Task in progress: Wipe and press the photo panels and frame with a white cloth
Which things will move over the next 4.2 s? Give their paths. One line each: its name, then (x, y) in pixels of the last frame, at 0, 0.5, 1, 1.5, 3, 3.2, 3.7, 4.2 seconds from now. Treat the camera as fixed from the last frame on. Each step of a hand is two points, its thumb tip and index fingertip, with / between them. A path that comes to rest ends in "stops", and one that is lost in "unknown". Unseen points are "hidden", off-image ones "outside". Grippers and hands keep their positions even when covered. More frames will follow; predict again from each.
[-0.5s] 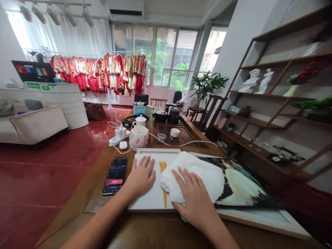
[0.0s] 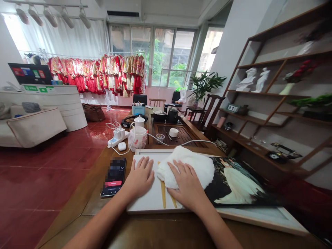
white cloth: (186, 169) (191, 179) (186, 170) (191, 178) (188, 175) (192, 180) (187, 172) (192, 179)
right hand: (171, 186)/(169, 165) (178, 198)/(171, 172) (173, 188)/(169, 165) (176, 196)/(171, 171) (174, 192)/(171, 168) (179, 199)/(172, 173) (172, 188)/(169, 166) (178, 200)/(172, 173)

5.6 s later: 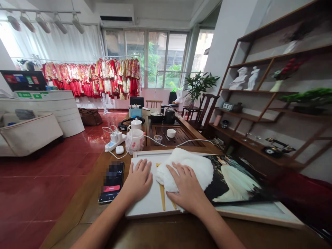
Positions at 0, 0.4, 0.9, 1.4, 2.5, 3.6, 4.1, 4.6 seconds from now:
white cloth: (185, 173) (186, 176) (185, 175) (187, 178) (188, 178) (185, 175) (188, 179) (185, 174)
right hand: (170, 190)/(167, 167) (174, 195)/(168, 170) (172, 194)/(167, 169) (176, 200)/(169, 172) (178, 202)/(169, 174) (171, 195)/(166, 170) (175, 200)/(169, 173) (170, 192)/(167, 169)

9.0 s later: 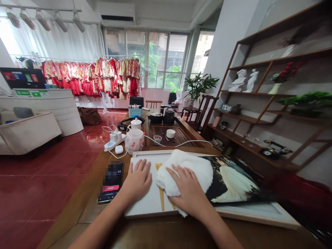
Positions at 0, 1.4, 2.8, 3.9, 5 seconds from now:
white cloth: (184, 174) (182, 169) (177, 180) (178, 183) (175, 177)
right hand: (173, 194)/(167, 170) (179, 183)/(168, 166) (174, 207)/(158, 182) (174, 211)/(157, 185) (170, 197)/(156, 176)

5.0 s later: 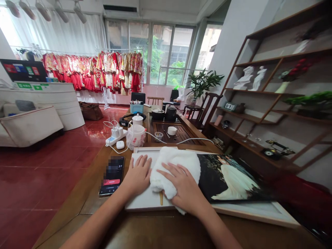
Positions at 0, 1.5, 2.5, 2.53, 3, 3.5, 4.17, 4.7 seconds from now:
white cloth: (176, 174) (182, 181) (178, 178) (176, 175) (177, 176) (176, 173) (179, 180) (177, 177)
right hand: (170, 193)/(157, 172) (175, 205)/(161, 181) (175, 200)/(159, 177) (174, 198)/(158, 175) (175, 198)/(159, 176) (169, 192)/(157, 171) (171, 202)/(159, 179) (173, 201)/(158, 177)

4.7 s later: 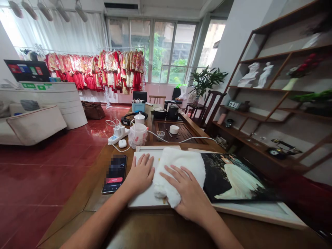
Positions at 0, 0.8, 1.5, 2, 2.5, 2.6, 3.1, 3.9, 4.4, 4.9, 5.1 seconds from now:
white cloth: (179, 176) (179, 174) (178, 171) (176, 165) (181, 181) (180, 178) (177, 169) (176, 170) (177, 171) (179, 177) (183, 185)
right hand: (175, 200)/(160, 175) (176, 195)/(161, 173) (172, 192)/(161, 173) (169, 185)/(159, 168) (177, 204)/(162, 182) (174, 199)/(161, 178) (171, 190)/(160, 171) (171, 192)/(159, 172) (174, 191)/(159, 171) (178, 200)/(160, 176) (180, 210)/(162, 184)

